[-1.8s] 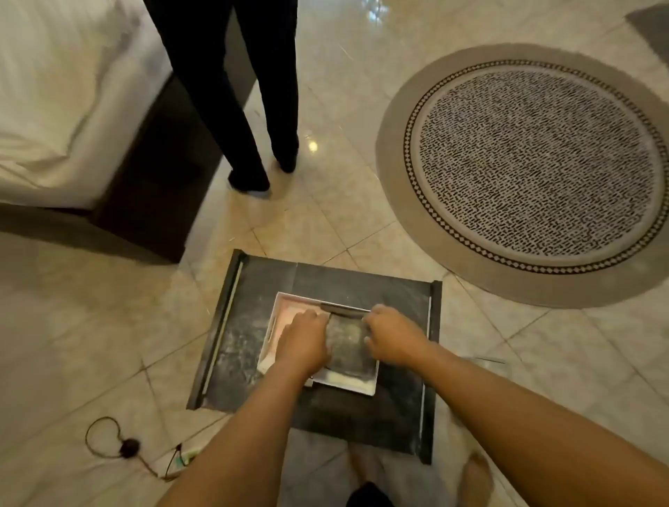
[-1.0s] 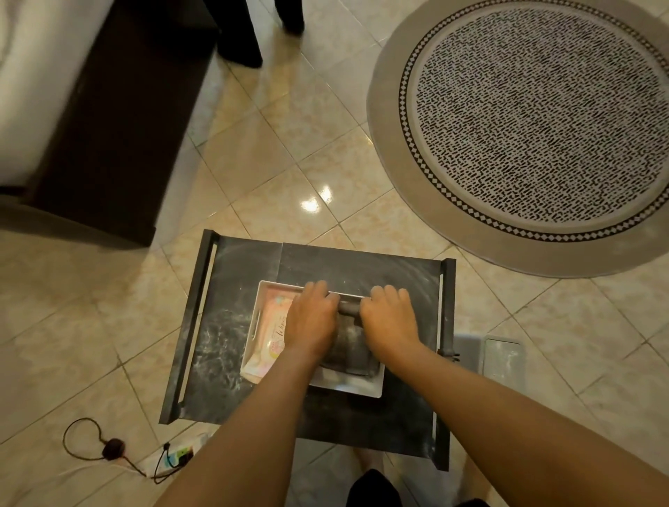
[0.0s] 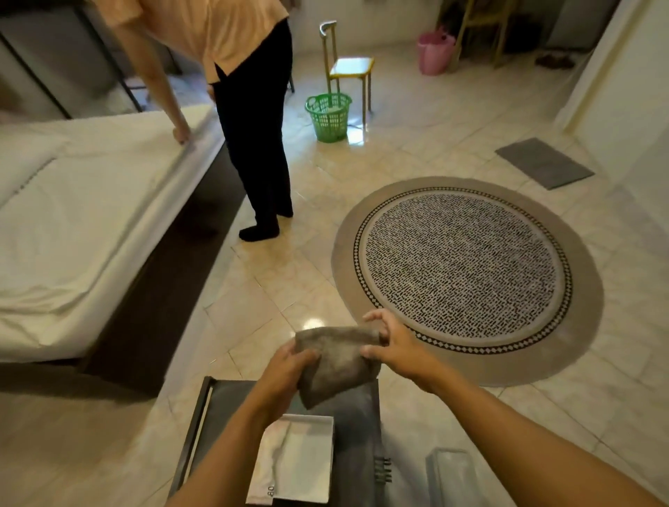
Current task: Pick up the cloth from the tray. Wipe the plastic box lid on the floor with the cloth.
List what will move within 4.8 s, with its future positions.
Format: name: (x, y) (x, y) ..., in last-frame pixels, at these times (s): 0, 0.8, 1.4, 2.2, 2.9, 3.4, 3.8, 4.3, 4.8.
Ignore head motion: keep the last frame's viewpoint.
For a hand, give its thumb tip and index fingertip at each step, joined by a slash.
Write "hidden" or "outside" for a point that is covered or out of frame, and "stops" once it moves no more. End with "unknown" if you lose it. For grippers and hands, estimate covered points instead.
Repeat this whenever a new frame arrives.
grey folded cloth: (338, 362) (501, 396) (453, 416) outside outside (455, 495) (456, 502) outside outside
lidded plastic box: (456, 481) (456, 481) (456, 481) (456, 481) (456, 481) (456, 481) (452, 485) (450, 499) (440, 495)
left hand: (328, 350)/(326, 343) (496, 421)/(469, 351) (448, 428)/(440, 386) outside outside/(453, 495) (440, 502)/(449, 465) (465, 503)/(454, 470) outside/(459, 484) outside/(462, 482)
right hand: (360, 350)/(360, 322) (536, 408)/(502, 358) (476, 429)/(458, 392) outside outside/(473, 502) (485, 486)/(480, 460) (479, 502)/(474, 464) outside/(470, 476) outside/(465, 472)

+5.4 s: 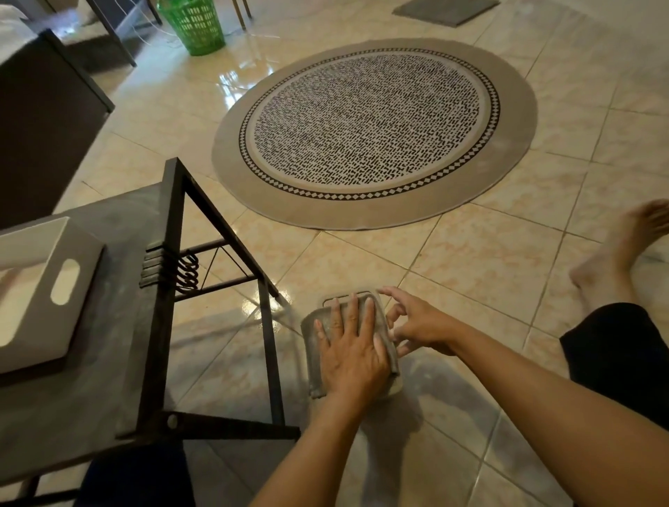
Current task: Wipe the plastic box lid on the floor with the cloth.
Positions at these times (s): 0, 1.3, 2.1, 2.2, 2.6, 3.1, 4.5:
grey folded cloth: (348, 345) (347, 338) (344, 336) (337, 325) (336, 322) (345, 333) (333, 316)
left hand: (384, 335)/(364, 294) (379, 330)/(370, 292) (375, 324)/(363, 288) (365, 314)/(353, 279) (363, 310)/(350, 276) (376, 328)/(363, 290) (355, 309)/(342, 275)
right hand: (391, 337)/(375, 288) (386, 336)/(366, 289) (386, 332)/(365, 286) (383, 332)/(365, 285) (381, 332)/(367, 286) (379, 334)/(361, 288) (380, 326)/(362, 284)

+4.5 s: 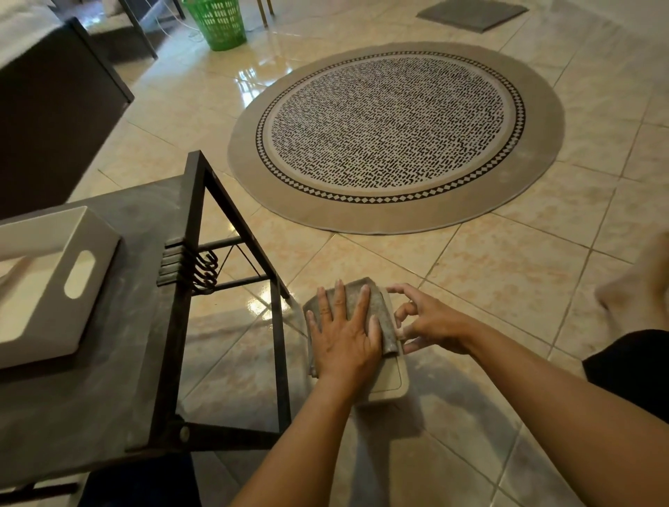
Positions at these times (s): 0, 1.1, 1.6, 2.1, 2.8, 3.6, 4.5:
grey folded cloth: (350, 324) (356, 348) (356, 364) (354, 354) (356, 346) (361, 363) (346, 330)
left hand: (374, 318)/(362, 281) (379, 336)/(363, 298) (382, 361)/(374, 318) (390, 355)/(380, 312) (394, 348)/(385, 306) (395, 368)/(390, 323) (369, 322)/(356, 285)
right hand: (399, 337)/(382, 292) (396, 336)/(382, 291) (396, 336)/(383, 291) (401, 348)/(381, 293) (404, 350)/(382, 293) (404, 348)/(384, 294) (397, 347)/(397, 284)

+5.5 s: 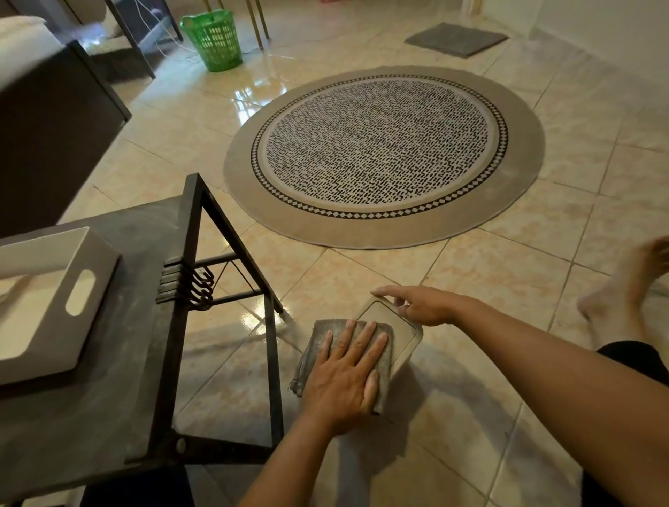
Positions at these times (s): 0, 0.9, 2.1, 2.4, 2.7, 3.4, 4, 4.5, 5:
grey folded cloth: (346, 365) (330, 363) (352, 349) (355, 348) (339, 347) (345, 364) (350, 349) (347, 356) (338, 362)
lidded plastic box: (376, 350) (361, 356) (351, 358) (350, 358) (352, 354) (348, 353) stops
left hand: (379, 371)/(381, 329) (359, 353)/(343, 314) (387, 341)/(380, 304) (389, 340)/(384, 304) (368, 334)/(355, 300) (378, 358)/(367, 320) (382, 341)/(374, 304) (382, 347)/(369, 310) (368, 351)/(343, 318)
right hand: (394, 308)/(372, 292) (408, 346)/(388, 312) (403, 346)/(390, 307) (405, 348)/(393, 299) (401, 348)/(386, 308) (402, 357)/(387, 312) (397, 349)/(380, 306) (395, 352)/(380, 309) (397, 357)/(388, 313)

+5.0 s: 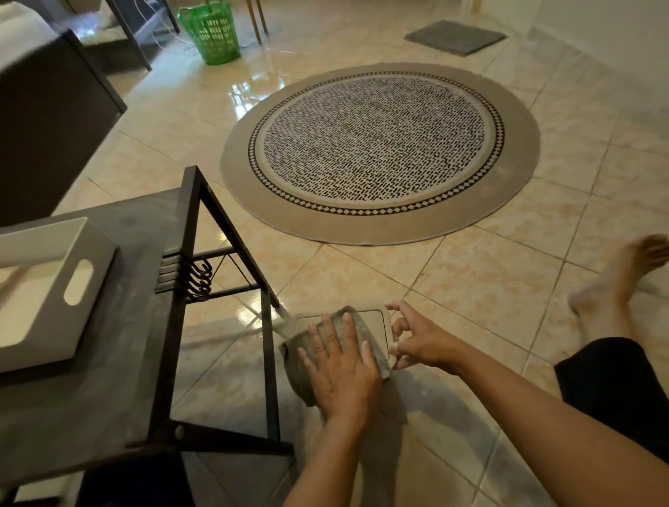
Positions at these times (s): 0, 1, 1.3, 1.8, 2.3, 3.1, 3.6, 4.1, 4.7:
grey folded cloth: (334, 354) (337, 345) (336, 347) (341, 358) (345, 354) (335, 329) (347, 378) (349, 355) (338, 334)
lidded plastic box: (341, 345) (355, 356) (353, 365) (353, 360) stops
left hand: (364, 344)/(339, 312) (361, 324)/(337, 295) (363, 323)/(341, 295) (363, 343)/(341, 309) (373, 342)/(360, 305) (359, 316)/(344, 284) (375, 369)/(359, 329) (381, 339)/(368, 303) (367, 319)/(355, 286)
right hand: (392, 350)/(384, 307) (392, 337)/(378, 309) (393, 359)/(377, 328) (390, 352)/(382, 322) (389, 349)/(375, 307) (384, 340)/(374, 302) (384, 341)/(374, 304) (393, 350)/(375, 306) (384, 343)/(369, 296)

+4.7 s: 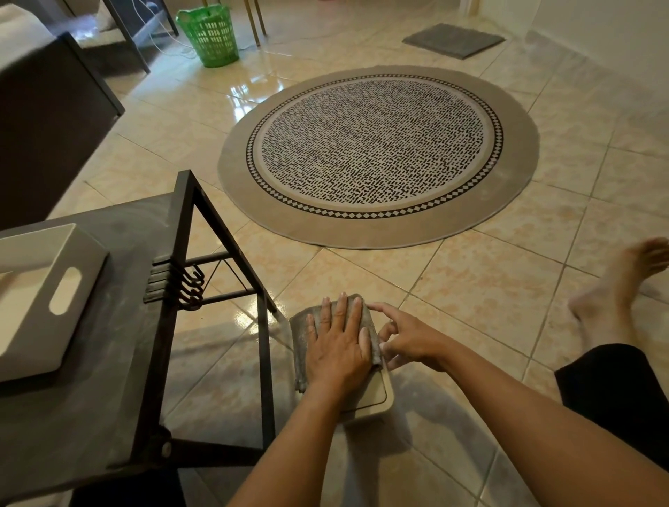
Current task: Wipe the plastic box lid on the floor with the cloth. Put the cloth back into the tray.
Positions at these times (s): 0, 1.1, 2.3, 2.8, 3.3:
grey folded cloth: (334, 341) (338, 377) (338, 381) (298, 330) outside
lidded plastic box: (350, 366) (348, 362) (348, 351) (348, 378) (348, 378)
left hand: (364, 326)/(352, 292) (360, 369)/(343, 328) (319, 369)/(306, 369) (273, 309)/(254, 291) outside
right hand: (382, 351)/(367, 302) (379, 350)/(364, 305) (379, 345)/(368, 300) (297, 245)/(295, 231) outside

